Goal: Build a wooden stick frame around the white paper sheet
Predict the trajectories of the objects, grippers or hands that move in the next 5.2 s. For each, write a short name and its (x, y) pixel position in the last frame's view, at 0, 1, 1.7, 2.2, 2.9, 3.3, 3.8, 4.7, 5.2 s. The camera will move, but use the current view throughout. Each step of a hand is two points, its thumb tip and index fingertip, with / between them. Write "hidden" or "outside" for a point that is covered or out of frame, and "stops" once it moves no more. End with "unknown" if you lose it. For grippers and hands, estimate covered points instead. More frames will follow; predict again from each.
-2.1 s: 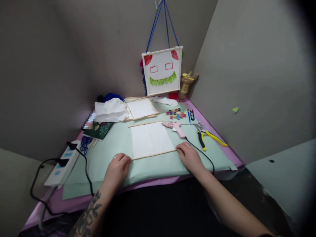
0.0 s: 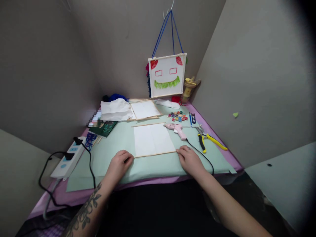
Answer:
left hand: (132, 157)/(134, 160) (131, 158)/(131, 162) (132, 156)/(133, 157) (132, 157)/(132, 159) (131, 157)/(132, 158) (142, 161)/(145, 155) (150, 164)/(150, 157) stops
right hand: (179, 153)/(175, 152) (180, 153)/(175, 152) (180, 150)/(177, 151) (181, 151)/(177, 152) (180, 151)/(176, 151) (177, 157)/(169, 153) (173, 158)/(165, 153) stops

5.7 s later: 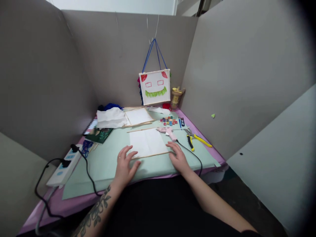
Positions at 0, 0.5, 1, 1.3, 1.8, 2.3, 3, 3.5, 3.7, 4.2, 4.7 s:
pink hot glue gun: (168, 132) (168, 132) (168, 132) (168, 132) (168, 132) (168, 132) (168, 132) (168, 131) (167, 131) (170, 125) (179, 130)
left hand: (138, 160)/(137, 153) (128, 159)/(129, 160) (127, 159)/(128, 161) (127, 158)/(128, 161) (127, 158)/(128, 161) (127, 158)/(128, 161) (126, 158)/(127, 162) (122, 158)/(123, 159) (123, 158)/(125, 160) stops
right hand: (171, 154)/(166, 147) (171, 151)/(170, 153) (172, 151)/(170, 153) (171, 153)/(170, 152) (169, 153)/(170, 154) (169, 153)/(170, 154) (174, 147)/(171, 144) (172, 140)/(168, 138) (170, 139)/(167, 137) (175, 136)/(169, 131) (177, 140)/(173, 137)

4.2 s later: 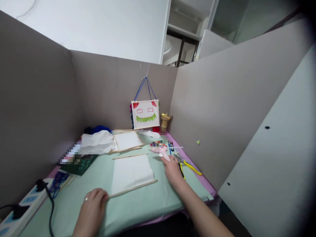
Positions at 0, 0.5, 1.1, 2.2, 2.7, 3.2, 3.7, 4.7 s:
pink hot glue gun: (161, 151) (171, 156) stops
right hand: (167, 163)/(161, 157) (169, 167)/(165, 164) (157, 182)/(157, 183) (156, 179)/(151, 179) (169, 196)/(166, 189) (164, 189)/(160, 186) (154, 182)/(152, 185) (152, 187)/(146, 180)

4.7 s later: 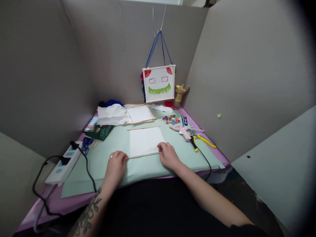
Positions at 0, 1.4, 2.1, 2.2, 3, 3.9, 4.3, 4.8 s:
right hand: (163, 154)/(158, 148) (161, 154)/(157, 147) (157, 154)/(153, 147) (156, 154)/(152, 147) (152, 155)/(148, 148) (144, 156)/(139, 150) (137, 158)/(134, 151) (141, 155)/(139, 145)

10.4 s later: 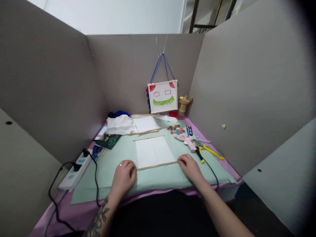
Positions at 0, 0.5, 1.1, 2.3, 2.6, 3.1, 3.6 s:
left hand: (135, 168)/(136, 169) (135, 168)/(136, 168) (134, 169)/(136, 170) (134, 165)/(137, 168) (134, 166)/(136, 166) (122, 146)/(119, 145) (124, 146)/(121, 145)
right hand: (181, 161)/(178, 162) (165, 145)/(163, 144) (156, 136)/(157, 134) (151, 135)/(152, 136) (153, 134)/(152, 136) (174, 167)/(169, 166) (178, 170)/(175, 170)

